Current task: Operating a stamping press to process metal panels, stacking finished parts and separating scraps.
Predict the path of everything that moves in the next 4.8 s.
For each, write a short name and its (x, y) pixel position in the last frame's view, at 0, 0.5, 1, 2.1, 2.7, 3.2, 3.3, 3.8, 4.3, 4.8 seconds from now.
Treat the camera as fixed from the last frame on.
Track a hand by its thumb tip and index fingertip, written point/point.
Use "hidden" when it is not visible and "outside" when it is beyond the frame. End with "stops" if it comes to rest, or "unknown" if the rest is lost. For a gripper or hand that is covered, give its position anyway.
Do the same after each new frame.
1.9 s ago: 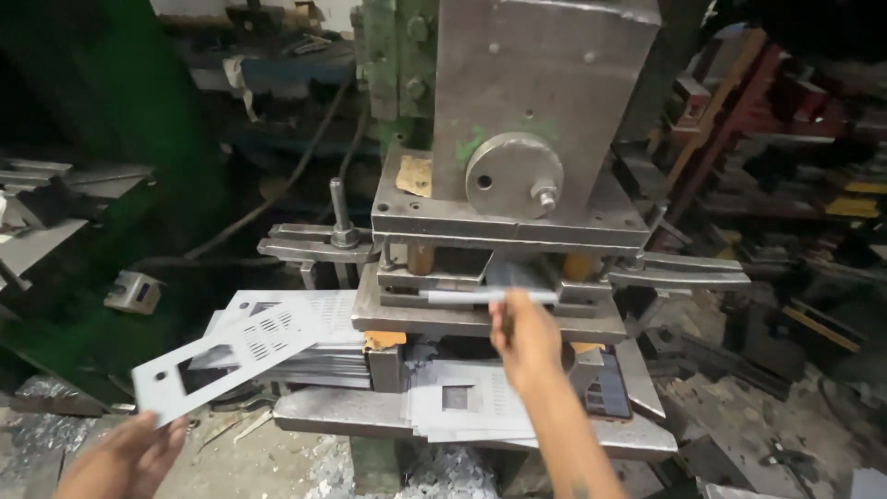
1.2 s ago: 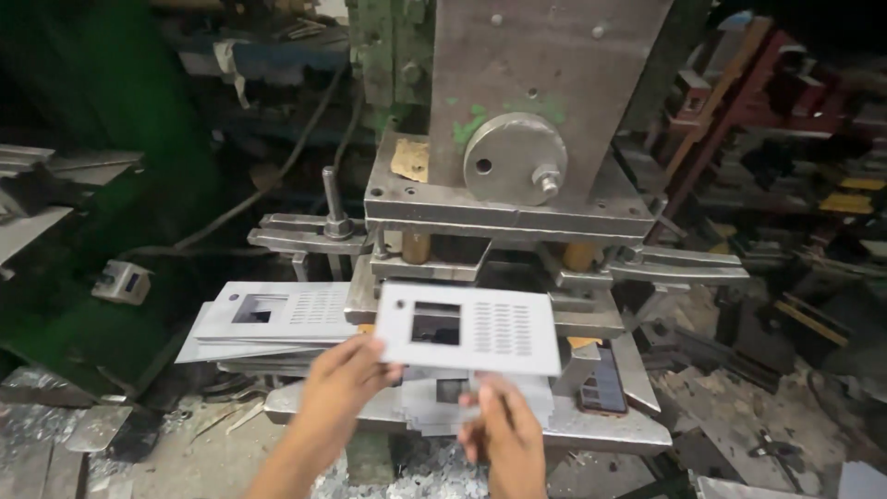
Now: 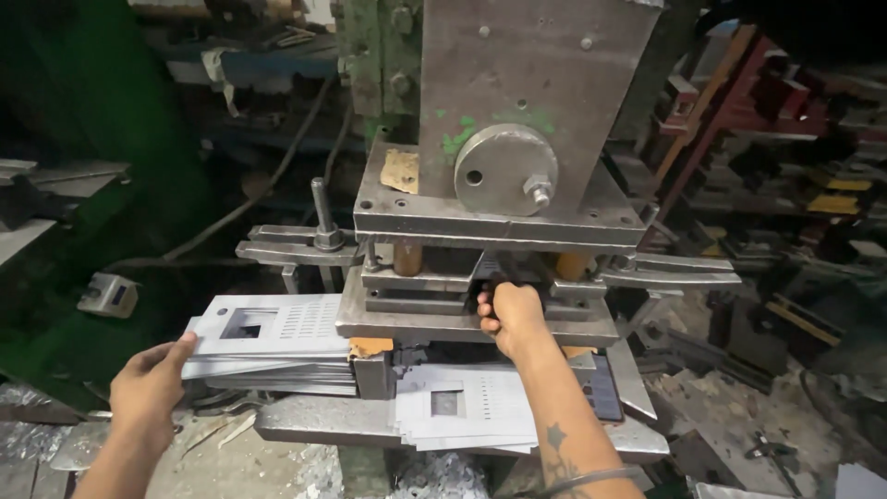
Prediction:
white slotted metal panel: (502, 273) (500, 274) (498, 282) (469, 404) (469, 404) (469, 404) (469, 404) (469, 404) (469, 404) hidden
white slotted metal panel: (270, 323) (222, 340) (201, 362) (478, 328) (508, 272) (503, 273) (503, 274) (498, 277) (486, 319) (469, 407)
white slotted metal panel: hidden hidden (287, 329) (287, 329) (287, 329) (276, 324) (273, 324) (226, 332) (172, 380) (462, 347)
left hand: (184, 337)/(177, 350) (116, 371)/(123, 377) (98, 419)/(113, 428) (381, 342)/(394, 339) (247, 418)/(263, 415) (196, 344)/(173, 355) (192, 344)/(180, 352) (128, 367)/(129, 366) (58, 449)/(73, 447) (355, 368)/(372, 366)
right hand: (498, 296)/(489, 291) (497, 294)/(487, 290) (498, 297)/(484, 289) (490, 380)/(475, 374) (503, 288)/(490, 287) (498, 296)/(487, 292) (498, 292)/(487, 291) (496, 294)/(482, 289) (517, 337)/(507, 344) (486, 427)/(475, 430)

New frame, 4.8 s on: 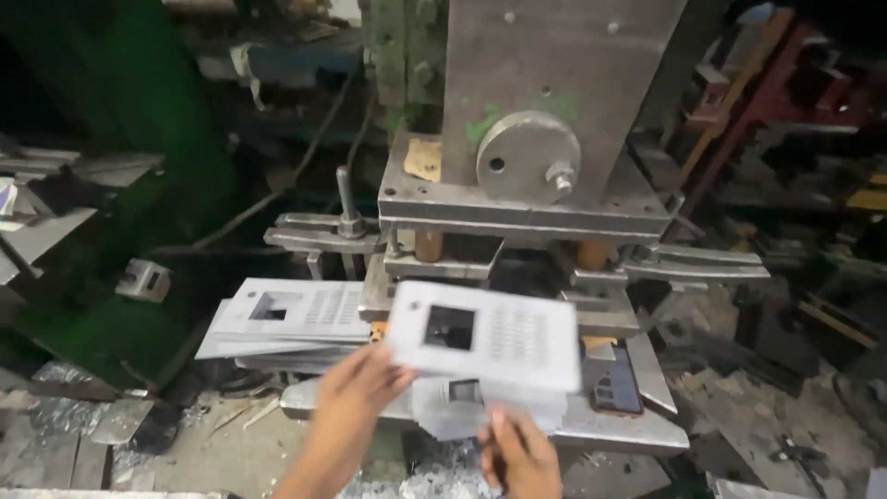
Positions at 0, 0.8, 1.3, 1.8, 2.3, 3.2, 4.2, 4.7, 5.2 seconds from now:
white slotted metal panel: (482, 334) (524, 265) (525, 273) (525, 272) (484, 392) (484, 392) (484, 392) (484, 392) hidden
white slotted metal panel: (295, 306) (295, 306) (296, 311) (248, 336) (194, 355) (525, 263) (522, 270) (496, 310) (487, 393)
white slotted metal panel: hidden hidden hidden hidden (276, 323) (276, 323) (242, 346) (194, 370) (446, 339)
left hand: (376, 354)/(392, 353) (227, 356)/(228, 352) (209, 330)/(207, 333) (155, 380)/(169, 386) (90, 405)/(112, 412) (371, 412)/(383, 410) (156, 395)/(167, 396) (98, 429)/(113, 424) (337, 358)/(360, 358)
right hand: (502, 418)/(492, 421) (516, 287)/(507, 279) (516, 290)/(504, 284) (523, 288)/(516, 290) (513, 436)/(503, 450) (521, 281)/(505, 282) (520, 286)/(507, 279) (527, 328)/(518, 337) (513, 420)/(499, 426)

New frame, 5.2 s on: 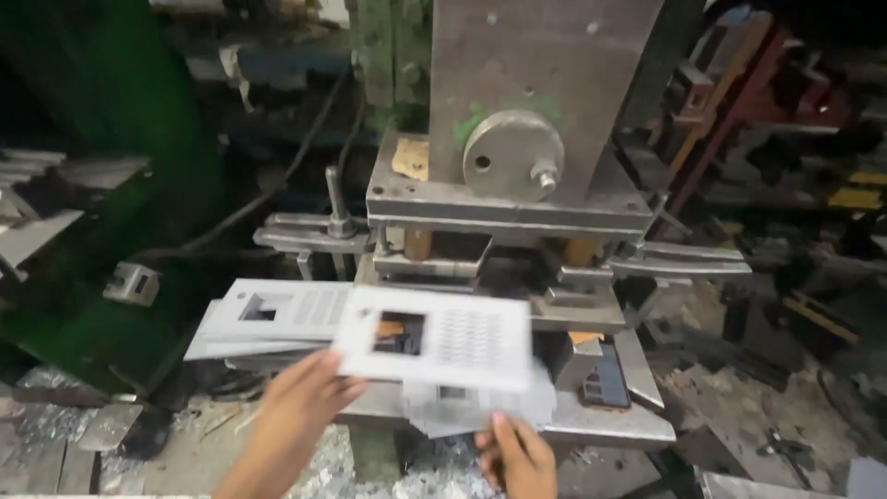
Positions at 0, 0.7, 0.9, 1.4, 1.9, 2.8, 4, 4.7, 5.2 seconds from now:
white slotted metal panel: (434, 337) (512, 259) (512, 260) (512, 260) (514, 268) (476, 393) (476, 393) (476, 393) hidden
white slotted metal panel: (280, 308) (280, 308) (280, 308) (289, 303) (226, 343) (465, 335) (516, 261) (494, 311) (479, 393)
white slotted metal panel: hidden hidden hidden hidden (305, 302) (305, 302) (284, 308) (161, 361) (458, 329)
left hand: (327, 358)/(349, 357) (271, 400)/(282, 395) (191, 387)/(202, 383) (208, 320)/(203, 329) (128, 392)/(139, 403) (362, 353)/(379, 355) (199, 327)/(194, 333) (60, 421)/(79, 415) (353, 353)/(369, 351)
right hand: (504, 416)/(490, 423) (507, 274)/(496, 277) (505, 281)/(497, 276) (506, 281)/(495, 280) (507, 282)/(495, 275) (505, 405)/(492, 406) (507, 284)/(496, 279) (524, 336)/(513, 340) (497, 408)/(485, 407)

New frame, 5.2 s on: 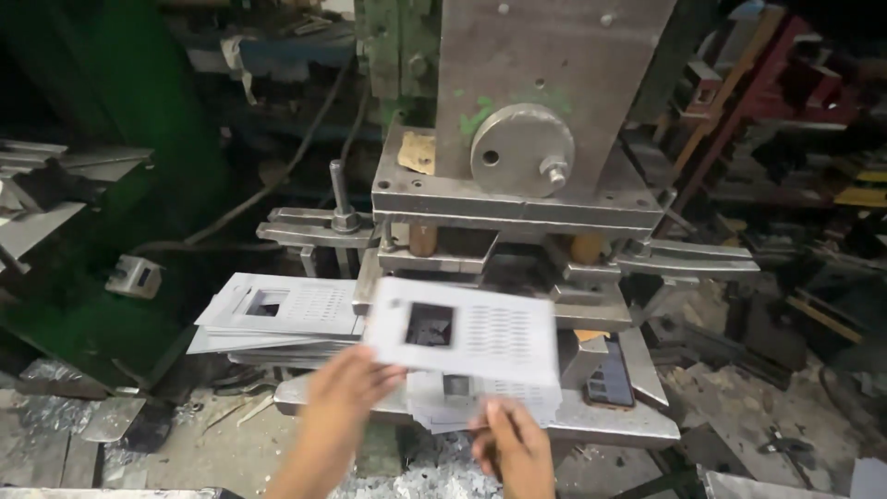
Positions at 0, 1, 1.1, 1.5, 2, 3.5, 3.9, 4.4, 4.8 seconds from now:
white slotted metal panel: (462, 331) (519, 264) (521, 266) (515, 271) (499, 372) (483, 394) (483, 394) (483, 394) hidden
white slotted metal panel: (288, 304) (288, 304) (294, 310) (272, 315) (201, 349) (520, 263) (521, 266) (519, 269) (504, 370)
white slotted metal panel: hidden hidden hidden hidden (276, 323) (276, 323) (271, 332) (234, 358) (245, 361)
left hand: (356, 354)/(372, 353) (199, 335)/(183, 341) (210, 325)/(190, 335) (181, 342)/(183, 342) (110, 389)/(132, 392) unknown
right hand: (499, 410)/(487, 409) (511, 287)/(500, 285) (512, 286)/(500, 284) (514, 282)/(500, 276) (531, 405)/(520, 410) (509, 284)/(499, 285) (512, 286)/(501, 286) (518, 280)/(508, 273) (540, 407)/(529, 408)

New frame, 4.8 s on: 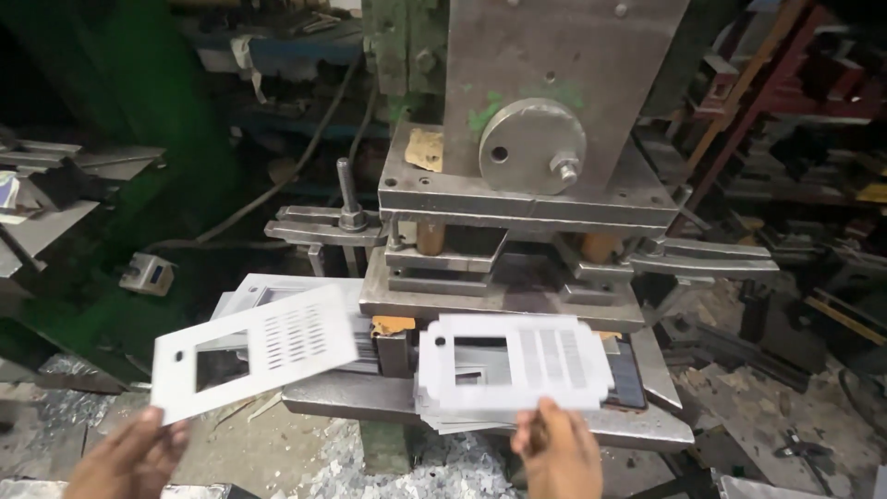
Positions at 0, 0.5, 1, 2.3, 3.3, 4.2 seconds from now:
white slotted metal panel: (513, 362) (484, 385) (484, 385) (484, 385) hidden hidden
white slotted metal panel: (255, 351) (515, 303) (525, 254) (511, 321) (486, 384) (486, 384)
white slotted metal panel: (291, 290) (291, 290) (291, 290) (168, 348) (526, 250) (529, 254)
left hand: (156, 412)/(168, 410) (419, 315)/(435, 317) (271, 368)/(285, 372) (65, 411)/(87, 407) (364, 382)/(384, 381) (184, 370)/(198, 372)
right hand: (548, 399)/(537, 399) (523, 342)/(505, 336) (522, 274)/(509, 270) (543, 357)/(527, 363) (520, 271)/(506, 277) (521, 280)/(509, 274)

